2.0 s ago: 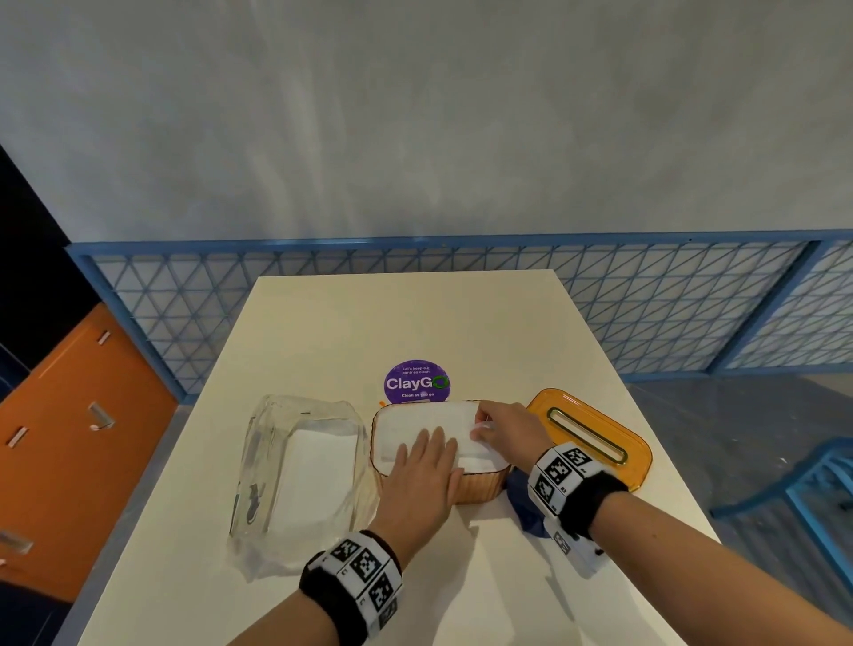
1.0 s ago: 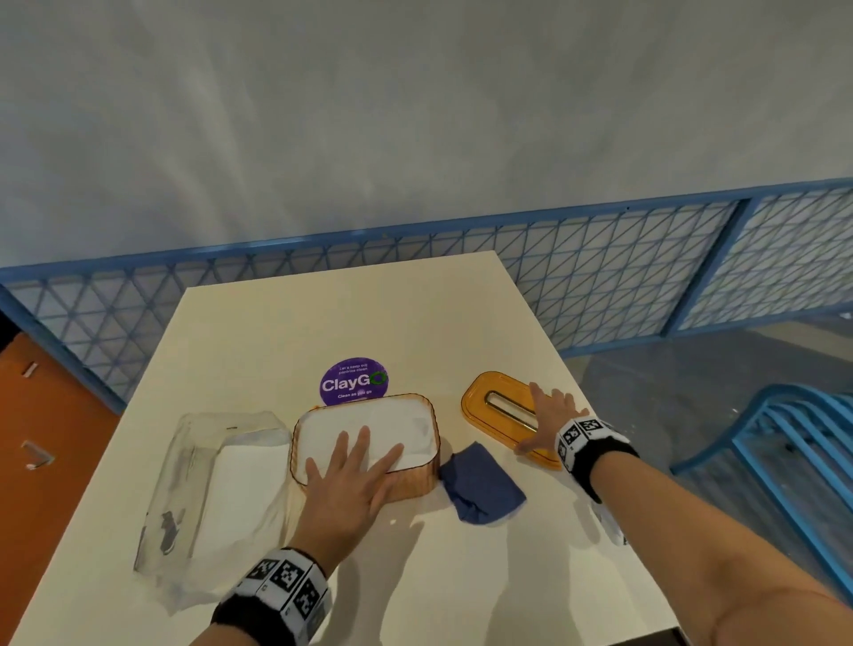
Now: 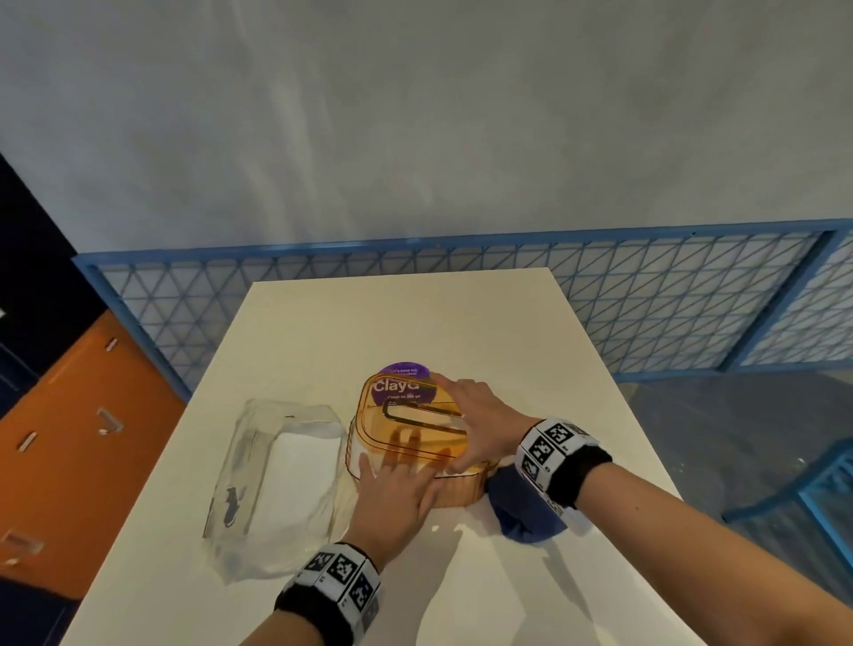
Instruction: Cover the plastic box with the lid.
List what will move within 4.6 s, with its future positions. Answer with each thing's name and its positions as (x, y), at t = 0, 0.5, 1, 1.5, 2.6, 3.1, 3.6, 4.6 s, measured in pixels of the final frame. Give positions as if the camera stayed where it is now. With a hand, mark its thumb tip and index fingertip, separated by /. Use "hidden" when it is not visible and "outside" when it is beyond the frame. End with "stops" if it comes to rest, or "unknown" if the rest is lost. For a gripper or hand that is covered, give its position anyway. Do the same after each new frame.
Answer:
orange slotted lid: (418, 421) (402, 438) (411, 437) (420, 434) (412, 439) (413, 440) (414, 442) (418, 445)
white tissue: (421, 420) (421, 420) (421, 420) (421, 420) (421, 420) (421, 420) (421, 420) (422, 439)
left hand: (435, 476)/(437, 476) (342, 444)/(332, 426) (351, 438)/(351, 443) (409, 432)/(415, 415) (395, 434)/(400, 433) (396, 435)/(402, 440) (396, 435)/(404, 437) (414, 428)/(421, 412)
right hand: (441, 471)/(434, 373) (432, 484)/(410, 393) (438, 470)/(426, 386) (456, 424)/(454, 422) (420, 437)/(409, 426) (443, 462)/(428, 451) (436, 452)/(410, 443) (419, 432)/(414, 416)

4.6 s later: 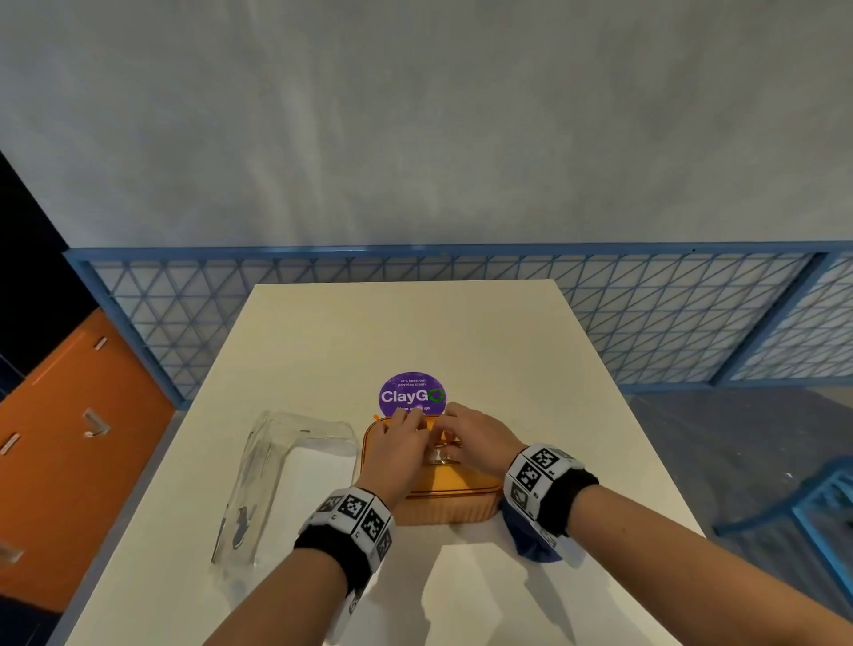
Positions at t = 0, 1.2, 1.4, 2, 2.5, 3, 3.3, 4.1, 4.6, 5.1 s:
white tissue: (439, 454) (432, 454) (430, 454) (428, 457) (431, 451) (433, 443) (433, 442) stops
left hand: (430, 443)/(437, 426) (419, 447)/(422, 439) (423, 448)/(422, 441) (408, 446)/(409, 449) (394, 439)/(390, 443) (392, 424)/(390, 427) (381, 429)/(380, 436) (381, 431)/(384, 440) (378, 417)/(375, 433) (380, 428)/(379, 438)
right hand: (436, 447)/(430, 431) (442, 440)/(432, 435) (436, 452)/(427, 437) (452, 450)/(450, 443) (473, 434)/(469, 430) (480, 439)/(484, 444) (478, 430)/(488, 430) (486, 432)/(484, 435) (492, 425)/(494, 432) (484, 428)/(488, 434)

